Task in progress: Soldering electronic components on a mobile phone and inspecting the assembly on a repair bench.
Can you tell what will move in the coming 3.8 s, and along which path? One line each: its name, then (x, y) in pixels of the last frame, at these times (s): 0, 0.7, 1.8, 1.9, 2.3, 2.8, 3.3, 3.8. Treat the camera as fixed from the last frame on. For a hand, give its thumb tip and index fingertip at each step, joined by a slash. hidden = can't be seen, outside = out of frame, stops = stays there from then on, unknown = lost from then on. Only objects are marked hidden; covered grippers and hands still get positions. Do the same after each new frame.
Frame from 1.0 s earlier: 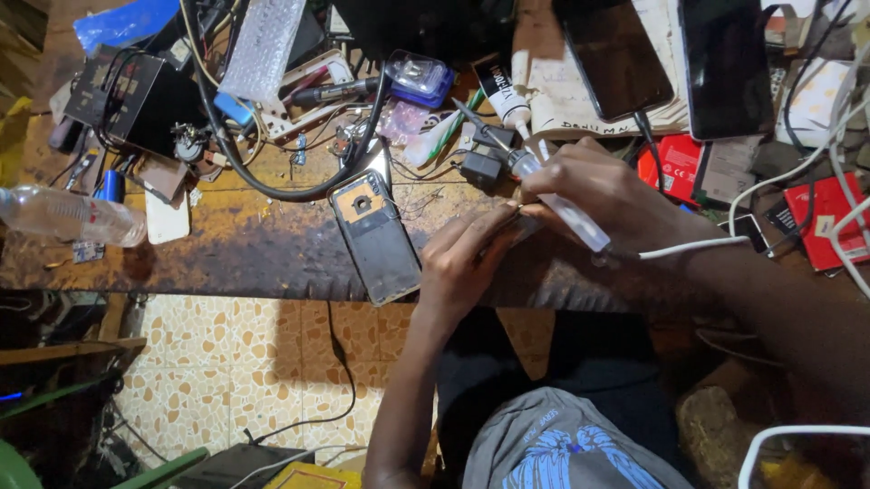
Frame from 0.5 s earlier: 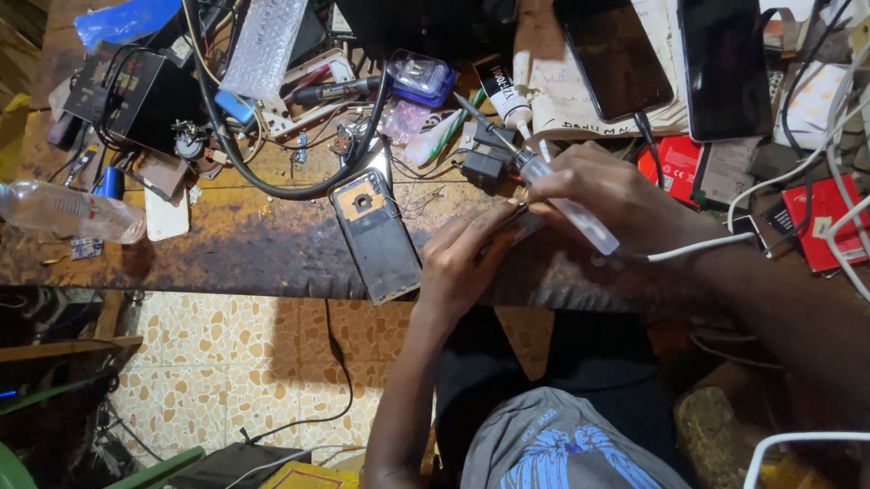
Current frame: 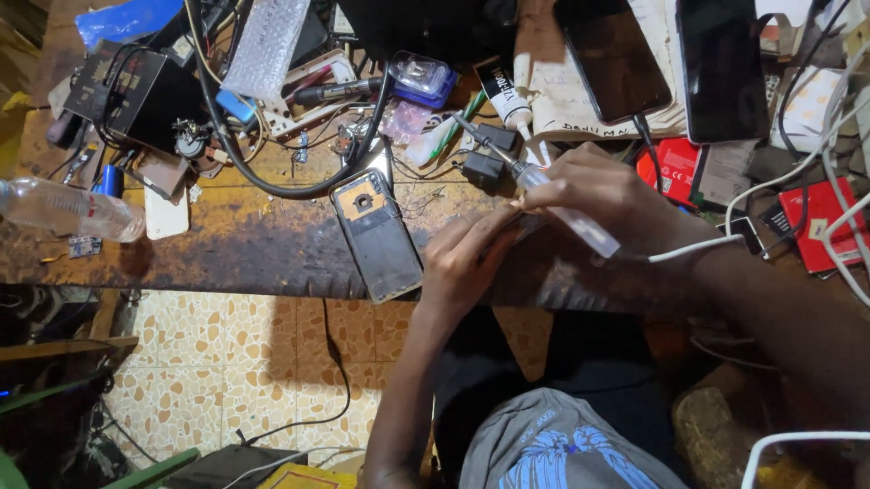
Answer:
soldering iron with clear handle: (546, 189) (543, 187) (713, 216) (715, 247) (627, 313) (632, 344) (588, 358) (527, 357)
opened phone with exposed battery: (514, 225) (514, 228) (525, 207) (528, 208) (540, 207) (545, 209) (529, 229) (529, 229)
left hand: (519, 231)/(519, 214) (519, 232)/(519, 211) (504, 210)/(497, 187) (504, 208)/(496, 189) (516, 208)/(499, 191) (520, 210)/(503, 202) (601, 380)/(592, 382) (535, 385)/(546, 382)
right hand: (535, 218)/(525, 207) (534, 209)/(517, 203) (697, 236)/(681, 199) (731, 275)/(703, 236) (620, 327)/(635, 295) (636, 380)/(639, 347) (580, 413)/(591, 374) (601, 453)/(593, 450)

